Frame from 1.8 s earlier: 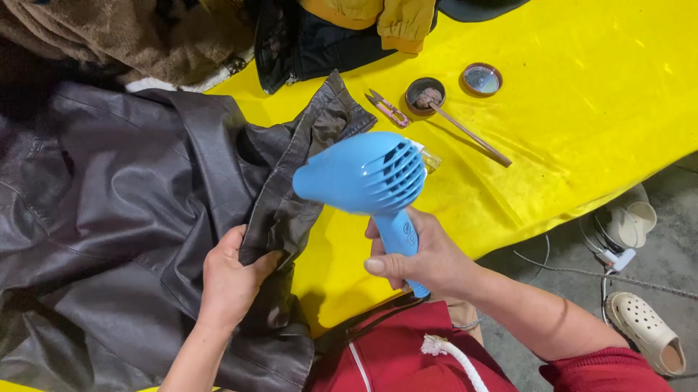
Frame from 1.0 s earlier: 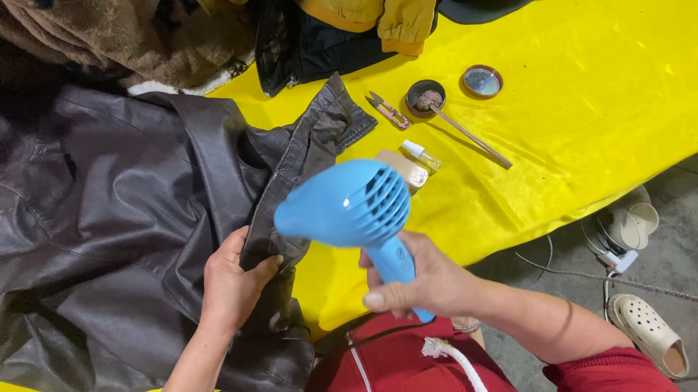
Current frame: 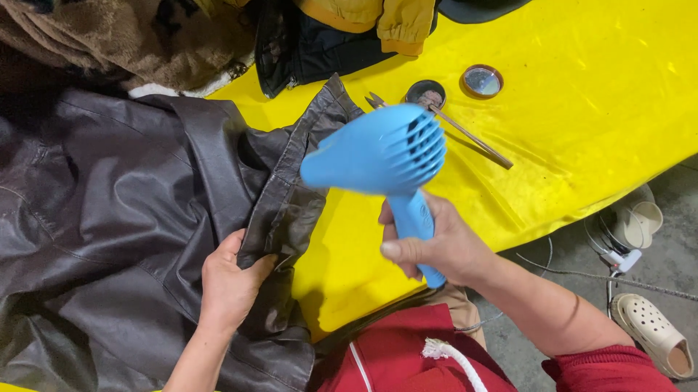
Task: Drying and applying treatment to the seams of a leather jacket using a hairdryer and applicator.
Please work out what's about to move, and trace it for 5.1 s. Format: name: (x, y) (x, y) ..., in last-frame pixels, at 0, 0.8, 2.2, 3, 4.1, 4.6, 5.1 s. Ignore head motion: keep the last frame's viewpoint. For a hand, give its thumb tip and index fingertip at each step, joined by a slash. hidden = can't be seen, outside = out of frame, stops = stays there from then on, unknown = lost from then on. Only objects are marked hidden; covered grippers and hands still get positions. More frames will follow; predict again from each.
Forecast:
blue hairdryer: (387, 161) (358, 190) (371, 178) (141, 248) hidden hidden hidden
dark leather jacket: (147, 237) (144, 238) (149, 235) (96, 181) (96, 181) (152, 234) (150, 227)
left hand: (273, 257)/(268, 236) (278, 195)/(268, 189) (287, 212)/(277, 185) (192, 309)/(188, 291) unknown
right hand: (384, 247)/(384, 226) (364, 274)/(362, 249) (371, 261)/(369, 235) (191, 348)/(175, 271) (335, 192)/(318, 180) (313, 206)/(293, 198) (317, 195)/(314, 201)

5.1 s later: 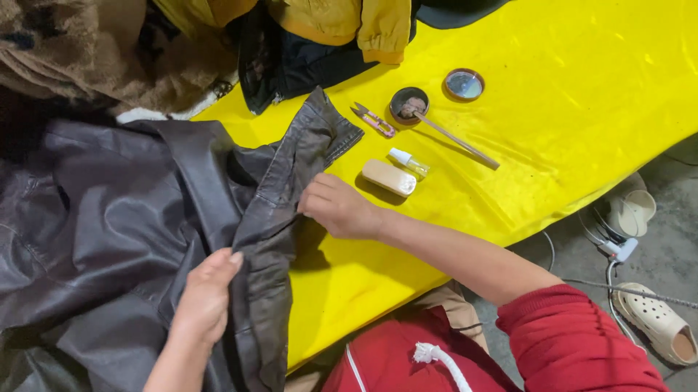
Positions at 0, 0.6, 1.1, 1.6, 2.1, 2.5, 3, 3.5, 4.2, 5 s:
dark leather jacket: (142, 250) (145, 247) (130, 257) (140, 250) (145, 242) (145, 242) (149, 243) (149, 244) (152, 244) (156, 241)
left hand: (238, 256)/(233, 248) (208, 296)/(194, 305) (204, 327)/(172, 307) (284, 273)/(262, 237) (283, 278)/(280, 256) (304, 275)/(279, 222) (312, 270)/(286, 232) (311, 282)/(279, 241) (296, 261)/(290, 234) (298, 239)/(268, 206)
right hand: (305, 208)/(303, 213) (320, 154)/(331, 117) (280, 145)/(296, 135) (286, 192)/(287, 187) (313, 205)/(310, 209) (317, 211)/(320, 216) (288, 244)/(281, 190) (274, 221)/(281, 167) (307, 218)/(307, 221) (290, 241)/(290, 186)

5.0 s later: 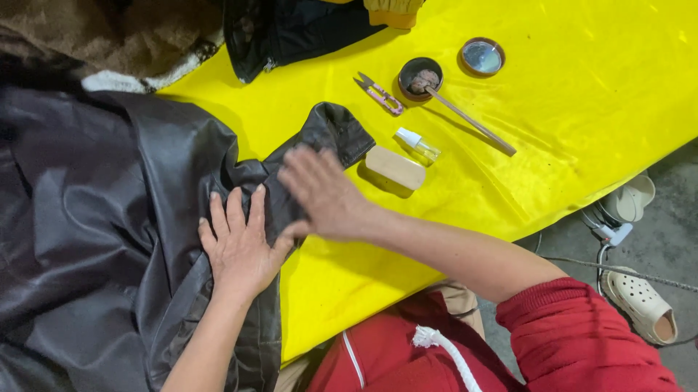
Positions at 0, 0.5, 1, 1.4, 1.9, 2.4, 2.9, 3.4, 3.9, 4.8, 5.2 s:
dark leather jacket: (131, 234) (139, 231) (146, 226) (146, 225) (137, 233) (127, 245) stops
wooden applicator stick with cotton tip: (467, 118) (467, 118) (467, 118) (441, 98) (397, 123) (334, 203) (321, 218) (311, 223) (311, 191) (313, 230) (324, 172)
left hand: (293, 228)/(259, 191) (295, 232)/(284, 194) (303, 234)/(296, 195) (297, 231)/(302, 201) (297, 232)/(305, 204) (288, 253)/(292, 227) (293, 254)/(290, 229) (295, 253)/(291, 234) (290, 262)/(277, 221) (292, 280)/(280, 243) (313, 234)/(280, 192)
right hand: (284, 231)/(284, 170) (297, 226)/(297, 169) (420, 76)/(419, 60) (446, 103)/(438, 71) (382, 127)/(352, 103) (300, 209)/(272, 201) (288, 221)/(259, 215) (279, 226)/(253, 221) (283, 181)/(260, 165) (287, 236)/(250, 234) (309, 156)/(294, 133)

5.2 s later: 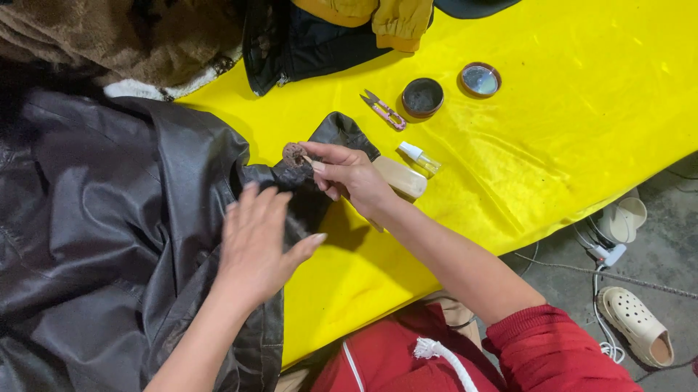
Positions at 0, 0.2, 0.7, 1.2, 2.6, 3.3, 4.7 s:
dark leather jacket: (140, 237) (144, 231) (137, 239) (138, 238) (139, 239) (149, 228) (200, 200)
wooden applicator stick with cotton tip: (330, 181) (339, 184) (339, 206) (348, 189) (333, 202) (348, 205) (468, 121)
left hand: (318, 239)/(287, 198) (325, 242)/(308, 195) (328, 247)/(315, 213) (330, 250)/(318, 206) (327, 262)/(300, 216) (334, 254)/(312, 212) (337, 252)/(293, 200)
right hand: (317, 165)/(304, 144) (320, 169)/(305, 149) (306, 205)/(280, 198) (312, 187)/(288, 176) (299, 197)/(275, 191) (307, 210)/(296, 211) (436, 124)/(446, 131)

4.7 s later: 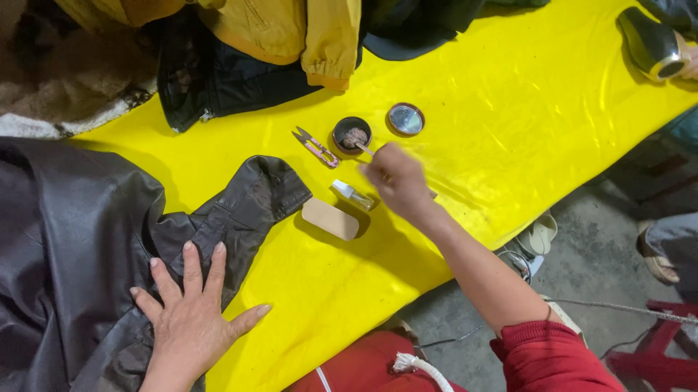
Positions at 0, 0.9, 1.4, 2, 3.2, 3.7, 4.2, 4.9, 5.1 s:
dark leather jacket: (98, 261) (18, 314) (9, 318) (17, 304) outside (0, 318) (13, 307) stops
small clear spray bottle: (353, 195) (238, 203) (237, 211) (217, 244) (186, 238) (326, 174) (357, 212) stops
left hand: (268, 302)/(219, 247) (265, 310)/(235, 250) (267, 309)/(236, 252) (192, 273)/(194, 279) (204, 294)/(195, 279) (194, 286)/(196, 270) (192, 258)/(204, 262) (168, 244)/(175, 250) (173, 253)/(183, 255)
right hand: (364, 165)/(374, 173) (226, 213)/(209, 188) (236, 204)/(224, 180) (202, 259)/(192, 225) (177, 255)/(157, 230) (314, 178)/(305, 154) (251, 262)/(260, 265) (232, 274)/(242, 297) (241, 257)/(248, 268)

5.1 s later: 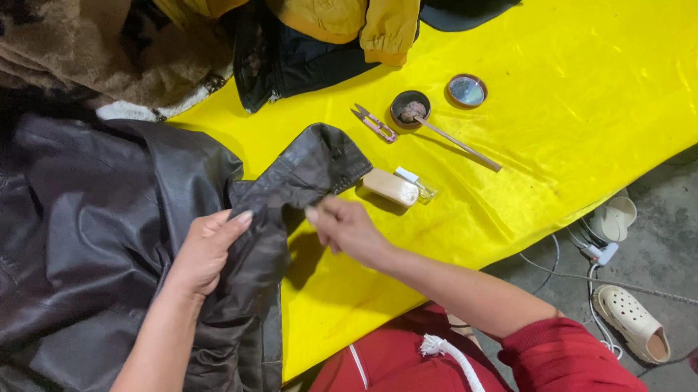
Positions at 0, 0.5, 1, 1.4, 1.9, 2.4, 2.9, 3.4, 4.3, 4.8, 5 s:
dark leather jacket: (136, 250) (135, 253) (137, 252) (136, 253) (141, 243) (139, 245) (152, 233) (166, 220) (175, 216) stops
pink thread snips: (374, 123) (374, 123) (374, 123) (374, 123) (374, 123) (352, 119) (355, 111) (317, 204) hidden hidden hidden
left hand: (251, 218)/(259, 221) (258, 223)/(269, 226) (288, 244)/(281, 227) (276, 248)/(268, 229) (288, 196)/(287, 195) (313, 216)/(307, 203) (306, 204)/(305, 205) (308, 217)/(310, 211) (321, 222)/(313, 228) (322, 222)/(319, 227) (320, 222)/(322, 220)
right hand: (308, 223)/(314, 234) (292, 231)/(303, 249) (295, 203)/(314, 188) (309, 201)/(304, 180) (334, 202)/(319, 175) (358, 140)/(360, 115) (360, 121)/(356, 115) (324, 210)/(308, 189) (347, 171)/(346, 171) (338, 171)/(344, 174) (319, 188)/(324, 184)

